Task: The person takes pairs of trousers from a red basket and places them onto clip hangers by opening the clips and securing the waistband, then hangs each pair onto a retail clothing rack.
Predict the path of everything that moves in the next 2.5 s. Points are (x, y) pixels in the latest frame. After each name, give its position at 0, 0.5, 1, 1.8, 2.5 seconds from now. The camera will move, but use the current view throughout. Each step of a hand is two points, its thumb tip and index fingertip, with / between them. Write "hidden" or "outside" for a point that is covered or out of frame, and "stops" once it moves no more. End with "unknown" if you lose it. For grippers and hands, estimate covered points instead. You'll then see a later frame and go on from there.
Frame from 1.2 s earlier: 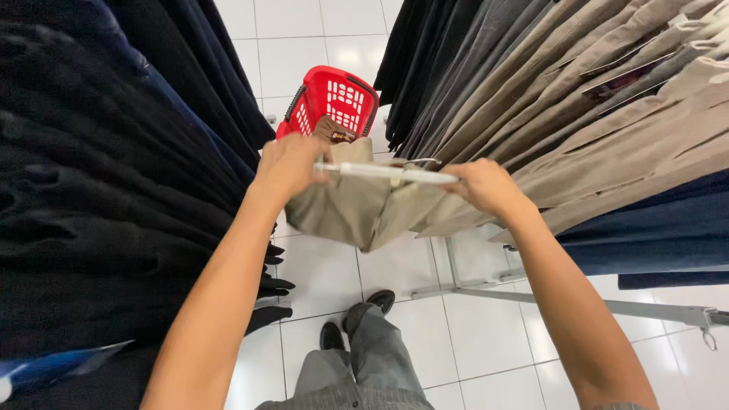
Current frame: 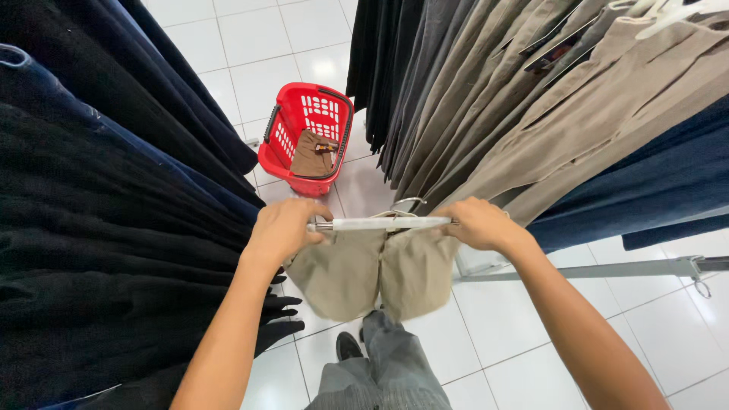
beige trousers on a white clip hanger: (374, 243) (381, 202) (427, 184) (453, 196) (632, 147)
left hand: (320, 238)/(330, 221) (326, 205)/(330, 186) (397, 187)/(393, 179) (429, 209)/(409, 207) (668, 137)/(612, 135)
right hand: (440, 231)/(430, 225) (441, 199)/(430, 194) (458, 180)/(446, 173) (489, 188)/(492, 167) outside

